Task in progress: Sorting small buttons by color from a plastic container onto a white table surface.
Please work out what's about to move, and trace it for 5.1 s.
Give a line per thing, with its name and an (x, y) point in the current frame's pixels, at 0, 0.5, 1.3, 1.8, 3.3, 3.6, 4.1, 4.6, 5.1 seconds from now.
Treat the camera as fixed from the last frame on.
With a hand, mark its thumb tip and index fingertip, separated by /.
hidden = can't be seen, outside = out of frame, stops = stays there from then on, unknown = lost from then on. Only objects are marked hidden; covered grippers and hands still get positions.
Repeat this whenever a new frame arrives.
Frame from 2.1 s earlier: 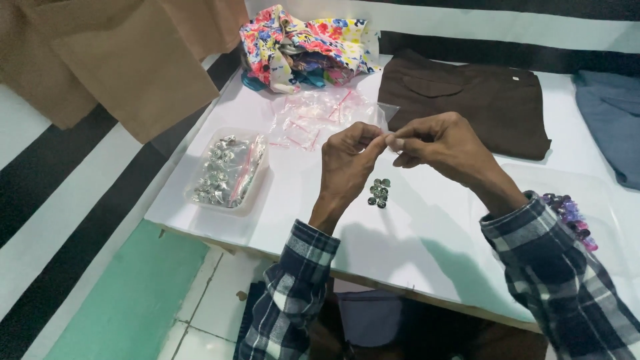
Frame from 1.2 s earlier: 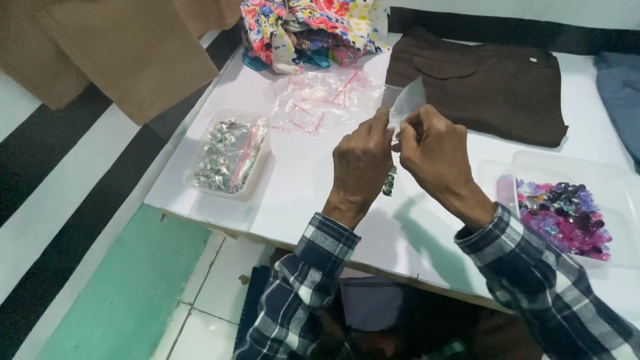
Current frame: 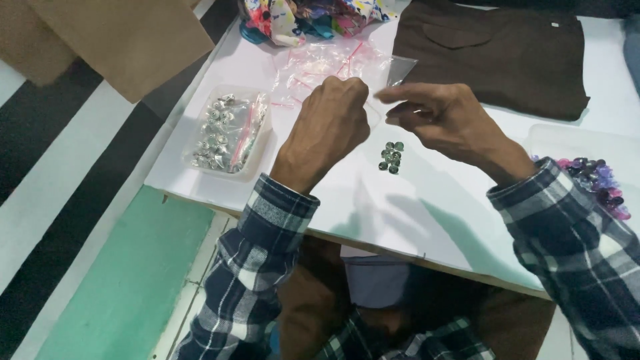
small clear zip bag: (371, 116) (369, 122) (385, 126) (382, 138) (368, 134) (380, 134) (369, 127) (376, 139) (363, 136)
dark green button: (394, 169) (396, 168) (410, 123) (385, 120) hidden hidden hidden hidden hidden
dark green button: (396, 155) (396, 155) (396, 155) (396, 155) (404, 155) (395, 120) hidden hidden hidden
dark green button: (399, 146) (399, 146) (399, 146) (399, 146) (399, 146) (399, 146) (399, 146) (391, 114) hidden
left hand: (346, 107)/(357, 110) (354, 105)/(368, 105) (369, 109)/(378, 114) (370, 113)/(380, 119) (357, 114)/(367, 112) (368, 115)/(377, 119) (352, 113)/(359, 120) (365, 118)/(372, 120) (354, 118)/(359, 116)
right hand: (396, 121)/(377, 100) (398, 169)/(396, 160) (409, 126)/(407, 112) (396, 117)/(387, 103) (408, 156)/(406, 152) (408, 123)/(399, 114) (411, 142)/(404, 131) (401, 117)/(394, 108) (403, 144)/(394, 137)

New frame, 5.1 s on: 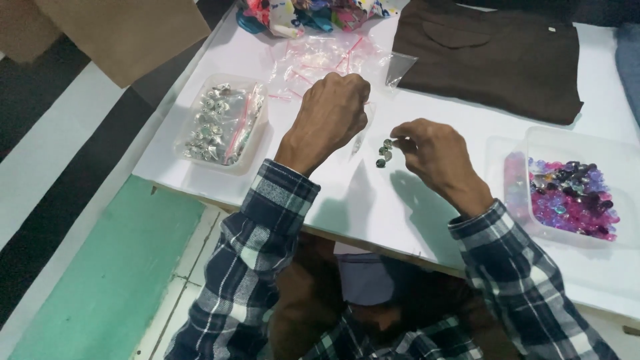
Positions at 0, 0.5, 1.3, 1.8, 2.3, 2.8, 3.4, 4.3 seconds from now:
small clear zip bag: (363, 130) (370, 136) (363, 138) (367, 148) (358, 139) (364, 146) (358, 145) (364, 140)
dark green button: (387, 156) (403, 122) hidden hidden hidden hidden hidden hidden
dark green button: (388, 143) (388, 143) (387, 142) (382, 117) hidden hidden hidden hidden
dark green button: (383, 151) (383, 151) (383, 151) (383, 151) (381, 150) (372, 122) (363, 127) hidden
dark green button: (380, 163) (380, 163) (380, 163) (380, 163) (380, 163) (380, 163) (380, 163) (392, 120)
left hand: (354, 112)/(360, 110) (364, 116)/(369, 110) (354, 119)/(361, 118) (367, 120)/(371, 117) (350, 108)/(353, 117) (361, 115)/(367, 119) (354, 113)/(361, 118) (361, 114)/(363, 118)
right hand: (402, 140)/(393, 132) (409, 123)/(404, 112) (391, 143)/(385, 137) (393, 121)/(377, 118) (383, 149)/(379, 142) (383, 124)/(372, 120) (381, 130)/(369, 127) (402, 119)/(392, 110)

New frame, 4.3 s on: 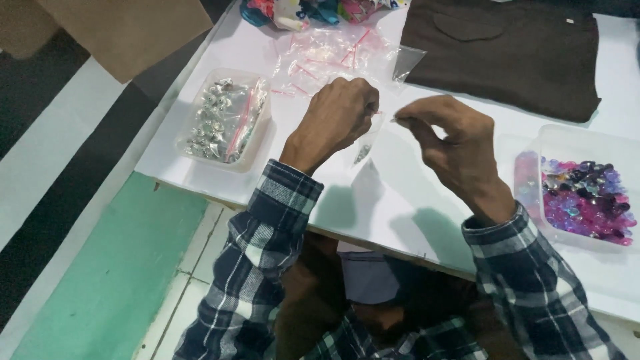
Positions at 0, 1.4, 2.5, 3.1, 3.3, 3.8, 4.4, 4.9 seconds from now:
small clear zip bag: (368, 139) (397, 138) (382, 140) (314, 114) (227, 111) (216, 126) (233, 117) (233, 117)
left hand: (365, 113)/(367, 117) (402, 131)/(407, 113) (385, 129)/(386, 129) (288, 119)/(291, 115) (197, 114)/(201, 95) (193, 133)/(193, 106) (264, 122)/(267, 102) (559, 190)/(577, 185)
right hand: (407, 118)/(397, 110) (420, 124)/(420, 114) (394, 129)/(392, 121) (330, 121)/(330, 110) (250, 103)/(235, 102) (233, 134)/(219, 124) (318, 151)/(325, 138) (629, 210)/(600, 205)

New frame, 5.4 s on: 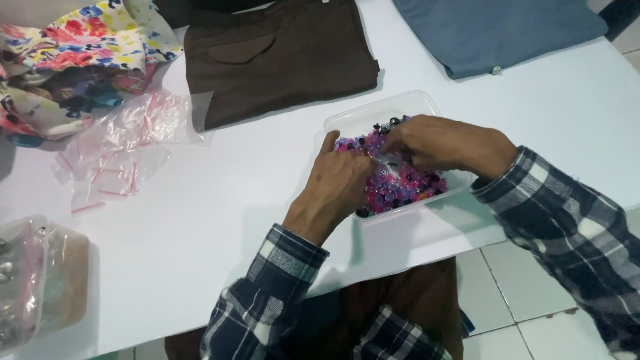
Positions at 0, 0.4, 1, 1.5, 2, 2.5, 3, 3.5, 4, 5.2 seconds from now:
left hand: (354, 179)/(368, 175) (352, 172)/(369, 164) (350, 156)/(360, 136) (376, 152)/(375, 131) (356, 153)/(372, 136) (342, 160)/(368, 129) (346, 154)/(372, 132) (351, 153)/(369, 136) (354, 151)/(363, 134) (348, 142)/(353, 134)
right hand: (410, 156)/(388, 158) (418, 137)/(401, 132) (399, 149)/(389, 151) (388, 135)/(383, 152) (400, 131)/(409, 142) (403, 142)/(386, 147) (408, 140)/(394, 142) (395, 142)/(389, 141) (383, 157)/(381, 153) (382, 148)/(375, 148)

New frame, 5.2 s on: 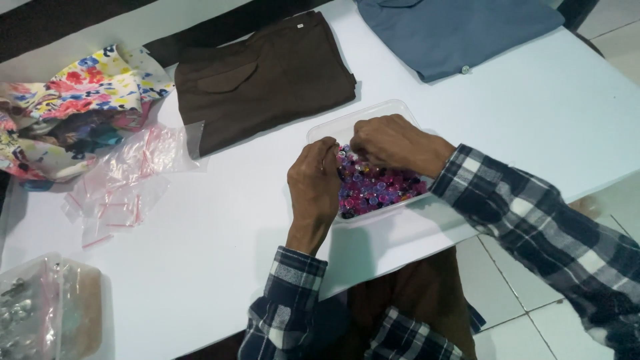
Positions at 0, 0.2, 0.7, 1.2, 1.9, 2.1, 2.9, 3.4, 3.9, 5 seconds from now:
gray-green metallic button: hidden hidden hidden hidden hidden hidden hidden hidden (366, 140) (342, 145)
right hand: (366, 152)/(361, 152) (370, 140)/(363, 144) (367, 146)/(354, 153) (364, 136)/(349, 134) (381, 144)/(362, 153) (395, 132)/(378, 139) (376, 147)/(371, 148) (383, 160)/(372, 158) (371, 138)/(361, 139) (347, 144)/(338, 139)

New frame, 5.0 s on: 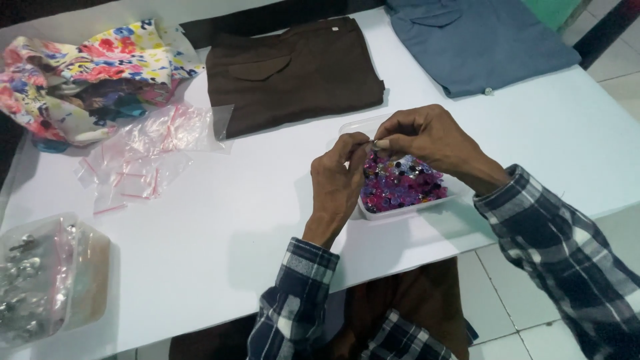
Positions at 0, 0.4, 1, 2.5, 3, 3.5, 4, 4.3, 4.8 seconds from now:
olive metallic button: (368, 146) (272, 185) (260, 195) stops
gray-green metallic button: (376, 145) (279, 184) (268, 193) (271, 198) stops
left hand: (366, 148)/(367, 143) (271, 180)/(270, 175) (254, 197)/(258, 189) (363, 172)/(377, 161) (360, 159)/(377, 148) (360, 156)/(377, 150) (357, 155)/(375, 139) (354, 153)/(376, 131) (353, 154)/(375, 132)
right hand: (380, 146)/(370, 140) (286, 186)/(275, 180) (270, 191)/(268, 187) (401, 147)/(394, 147) (417, 142)/(407, 143) (390, 151)/(383, 153) (382, 154)/(368, 152) (376, 151)/(364, 156) (385, 143)/(380, 148)

